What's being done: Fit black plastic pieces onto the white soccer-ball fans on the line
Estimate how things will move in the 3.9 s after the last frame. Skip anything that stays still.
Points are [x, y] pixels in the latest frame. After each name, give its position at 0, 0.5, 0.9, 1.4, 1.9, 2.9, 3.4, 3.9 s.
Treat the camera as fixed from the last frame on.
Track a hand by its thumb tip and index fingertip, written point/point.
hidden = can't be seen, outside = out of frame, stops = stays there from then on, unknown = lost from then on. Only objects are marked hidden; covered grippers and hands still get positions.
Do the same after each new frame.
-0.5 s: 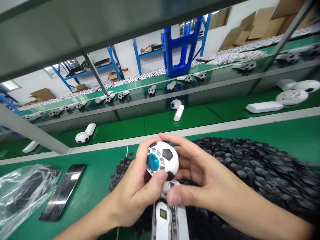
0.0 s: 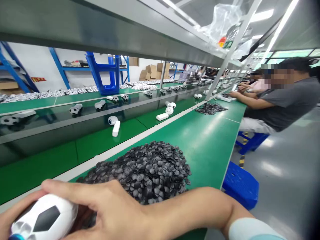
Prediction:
white soccer-ball fan: [44, 220] [53, 164] [56, 146] hidden hidden hidden hidden hidden
white soccer-ball fan: [115, 125] [115, 125] [125, 121] [104, 172] [4, 162] [80, 169] [80, 163] [81, 164]
right hand: outside/[30, 193] [83, 165]/[83, 135] [115, 128]/[118, 124] [67, 194]/[93, 199] [93, 231]/[83, 237] [79, 239]/outside [74, 202]/[38, 239] [55, 228]/outside

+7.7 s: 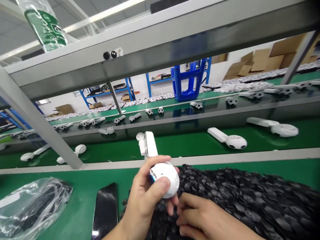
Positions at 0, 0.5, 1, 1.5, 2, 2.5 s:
white soccer-ball fan: [158, 167] [160, 161] [164, 166] [169, 172] [164, 168] [165, 169]
black plastic pentagon piece: hidden hidden [191, 204] [191, 211] [186, 201] [157, 159]
left hand: [170, 175]/[170, 160] [175, 189]/[175, 162] [195, 213]/[198, 181] [197, 226]/[203, 198] [200, 214]/[187, 179] [172, 170]/[162, 150]

